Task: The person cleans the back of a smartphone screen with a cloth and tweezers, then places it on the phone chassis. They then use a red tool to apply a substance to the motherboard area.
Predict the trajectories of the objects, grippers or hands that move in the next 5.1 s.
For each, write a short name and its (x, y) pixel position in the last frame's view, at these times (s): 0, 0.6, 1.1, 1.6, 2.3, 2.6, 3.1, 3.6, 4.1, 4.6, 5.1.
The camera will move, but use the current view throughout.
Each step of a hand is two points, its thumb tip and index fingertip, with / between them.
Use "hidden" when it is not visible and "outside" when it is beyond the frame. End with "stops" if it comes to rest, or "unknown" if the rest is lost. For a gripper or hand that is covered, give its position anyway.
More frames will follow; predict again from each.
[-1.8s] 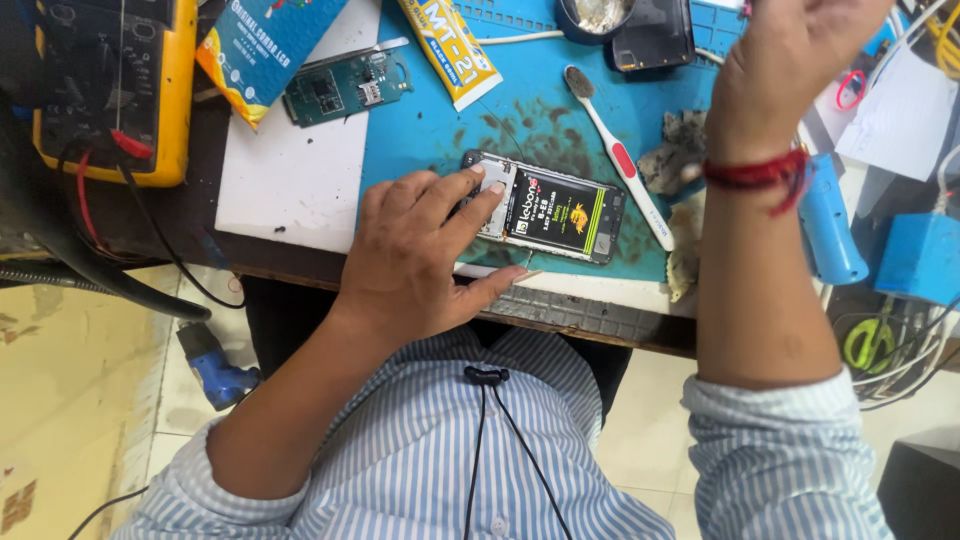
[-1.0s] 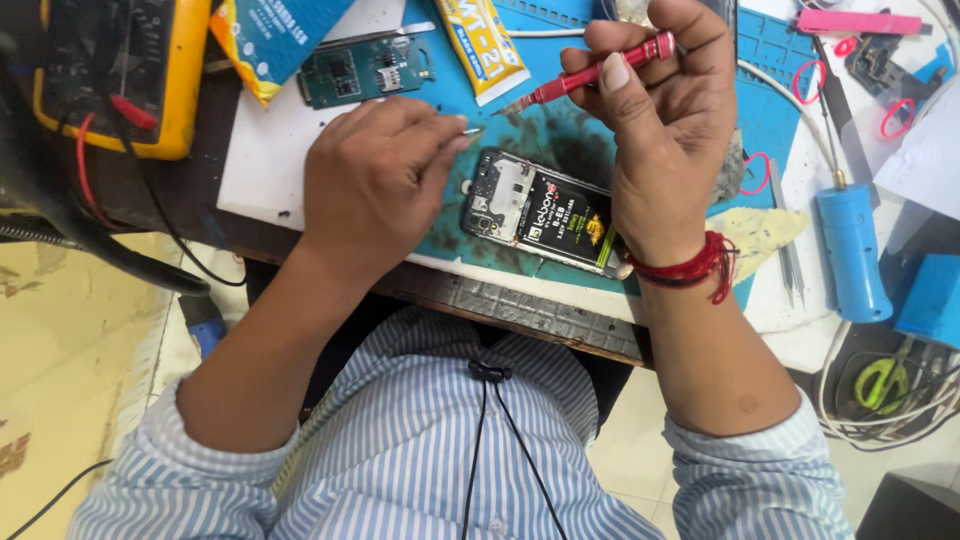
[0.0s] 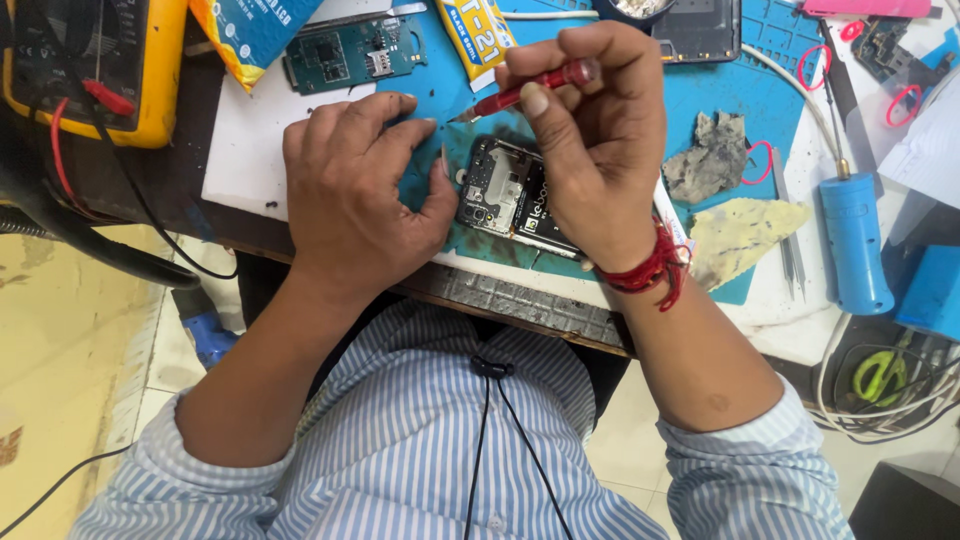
red precision screwdriver: (522, 93) (526, 106) (523, 119) (520, 132) (557, 105) (543, 107) (537, 102) (527, 101) (512, 115) (535, 87) (558, 59)
left hand: (438, 170)/(419, 130) (440, 155)/(430, 142) (436, 162)/(425, 152) (440, 167)/(428, 155) (502, 246)/(484, 172) (503, 245)/(486, 170) (499, 245)/(486, 169) (498, 239)/(483, 165) stops
right hand: (535, 96)/(569, 51) (551, 105)/(581, 64) (540, 121)/(567, 74) (521, 136)/(549, 82) (571, 105)/(602, 39) (554, 104)/(574, 40) (510, 112)/(558, 92) (522, 104)/(583, 98) (514, 101)/(553, 77) (488, 85)/(537, 75) (563, 53)/(583, 22)

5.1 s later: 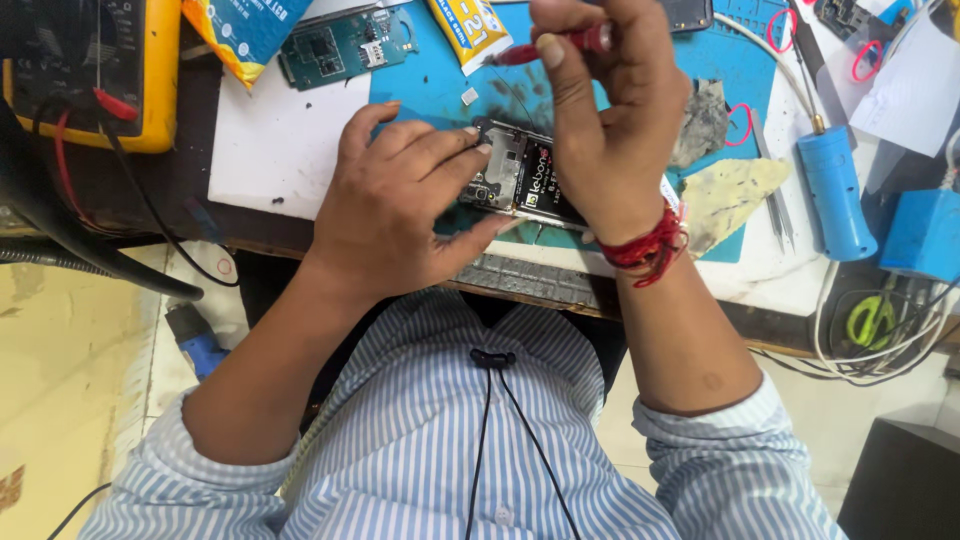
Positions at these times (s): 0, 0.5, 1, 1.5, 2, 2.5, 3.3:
red precision screwdriver: (546, 48) (543, 93) (540, 131) (543, 139) (547, 148) (520, 184) hidden
left hand: (501, 224)/(477, 155) (447, 159)/(431, 122) (450, 164)/(441, 150) (449, 170)/(447, 152) (486, 214)/(464, 153) (492, 228)/(447, 192) (492, 220)/(455, 183)
right hand: (550, 42)/(568, 11) (557, 89)/(592, 39) (555, 128)/(590, 81) (558, 136)/(597, 96) (562, 158)/(591, 97) (534, 186)/(535, 150) (502, 188)/(552, 177)

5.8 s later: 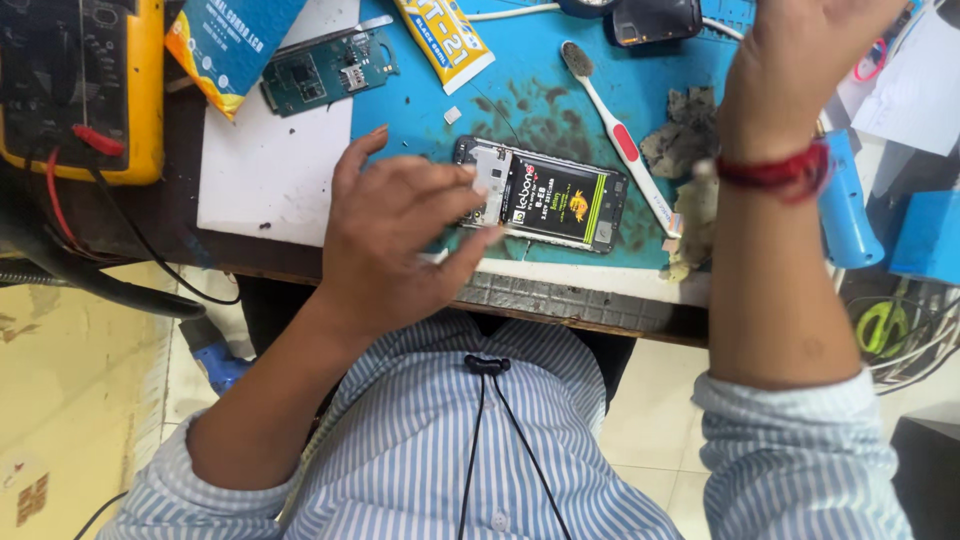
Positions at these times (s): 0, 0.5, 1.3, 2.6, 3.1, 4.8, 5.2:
red precision screwdriver: hidden (596, 173) (572, 210) (514, 177) (536, 166) hidden (600, 146)
left hand: (492, 231)/(477, 201) (496, 216)/(483, 191) (494, 217)/(484, 205) (518, 228)/(476, 187) (515, 224)/(477, 188) (505, 228)/(475, 149) (491, 211)/(480, 173)
right hand: outside (622, 163)/(643, 121) (562, 219)/(627, 144) (514, 174)/(563, 161) (524, 174)/(562, 167) outside (633, 140)/(663, 93)

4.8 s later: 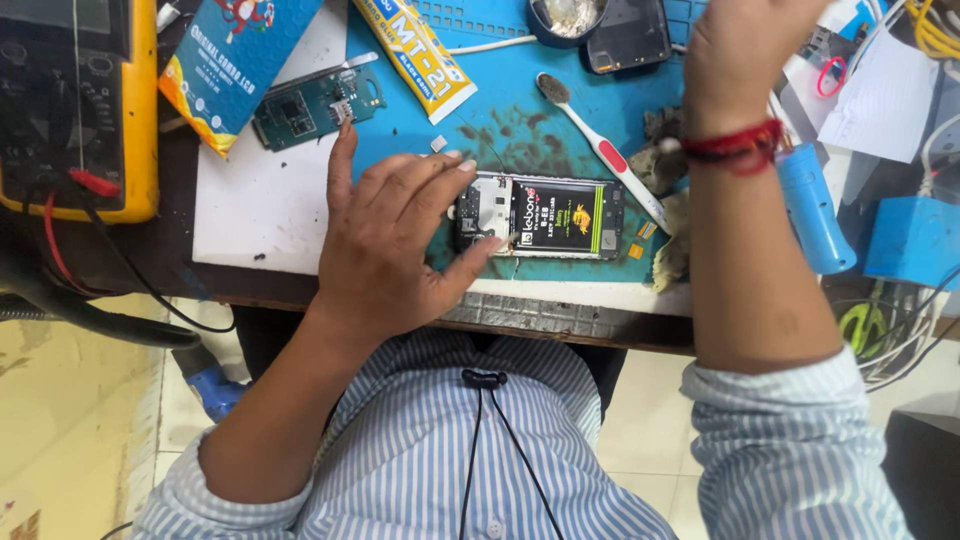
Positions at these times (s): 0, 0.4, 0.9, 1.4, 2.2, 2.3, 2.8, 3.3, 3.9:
red precision screwdriver: hidden (582, 163) (568, 185) (561, 199) (511, 149) (508, 149) (494, 137) (478, 162) (466, 155)
opened smartphone with exposed battery: (538, 216) (523, 209) stops
left hand: (495, 243)/(464, 170) (482, 227)/(470, 192) (475, 220)/(470, 210) (472, 221)/(463, 211) (498, 226)/(444, 148) (498, 225)/(448, 153) (493, 227)/(459, 195) stops
right hand: outside (612, 156)/(637, 112) (600, 182)/(628, 142) (574, 202)/(619, 164) (523, 149)/(538, 94) (517, 147)/(528, 96) (470, 143)/(525, 132) (479, 155)/(517, 149) (477, 154)/(519, 145)

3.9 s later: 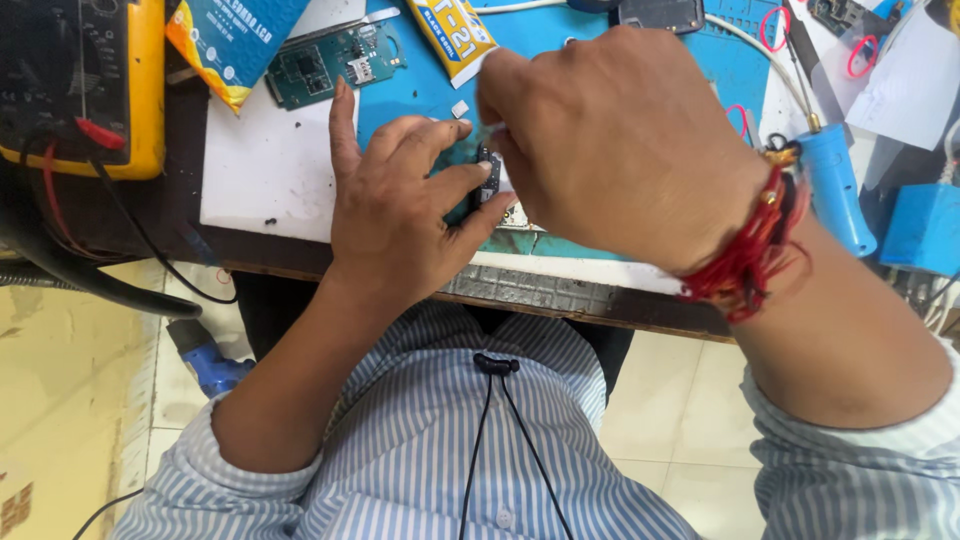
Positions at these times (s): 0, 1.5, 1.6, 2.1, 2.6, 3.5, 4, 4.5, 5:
red precision screwdriver: (495, 129) hidden (612, 67) (558, 119) (514, 126) (566, 136) (565, 144) (563, 151) (566, 152)
left hand: (509, 203)/(479, 175) (463, 171)/(451, 119) (471, 172)/(452, 118) (434, 151)/(432, 101) (400, 157)/(419, 95) (469, 174)/(460, 134) (471, 171)/(463, 169) (470, 173)/(458, 176) (477, 172)/(472, 161)
right hand: (507, 128)/(551, 120) outside (627, 55)/(660, 17) (569, 118)/(600, 77) (523, 130)/(547, 94) (577, 130)/(610, 91) (582, 136)/(619, 99) (576, 148)/(620, 105) (570, 157)/(619, 103)

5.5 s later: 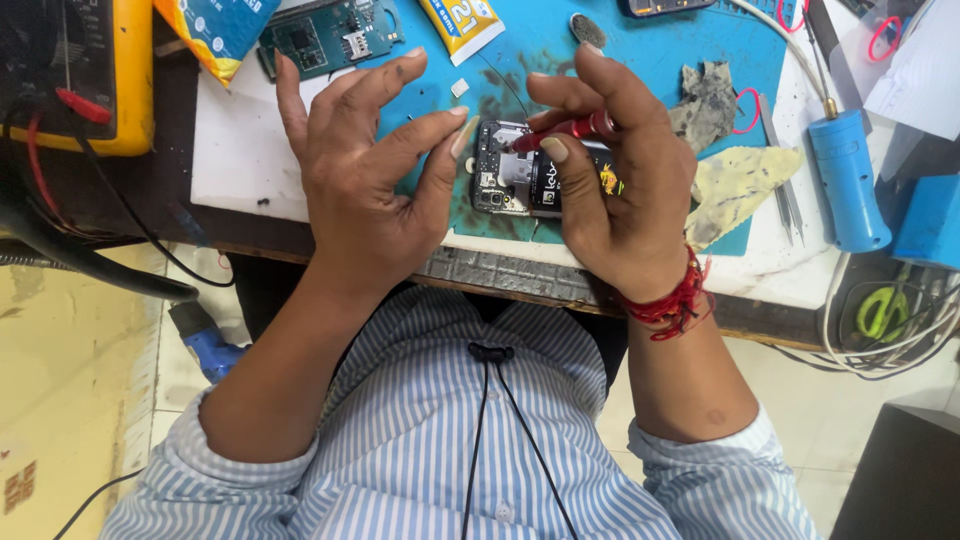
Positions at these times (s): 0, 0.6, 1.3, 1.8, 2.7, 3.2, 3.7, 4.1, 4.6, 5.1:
red precision screwdriver: (561, 132) hidden hidden hidden (584, 130) (565, 143) (552, 150) (543, 160) (525, 156) hidden
left hand: (459, 144)/(459, 126) (433, 140)/(424, 159) (448, 138)/(440, 125) (448, 142)/(448, 127) (471, 152)/(462, 148) (470, 155)/(461, 151) (493, 181)/(474, 151) (430, 142)/(435, 104) (421, 137)/(430, 101) (404, 127)/(410, 88)
right hand: (556, 130)/(594, 63) (517, 135)/(581, 115) (508, 142)/(546, 118) (517, 148)/(568, 123) (595, 139)/(658, 94) (571, 152)/(626, 112) (563, 163)/(603, 92) (551, 164)/(561, 114) (510, 175)/(548, 160) (509, 176)/(542, 152)

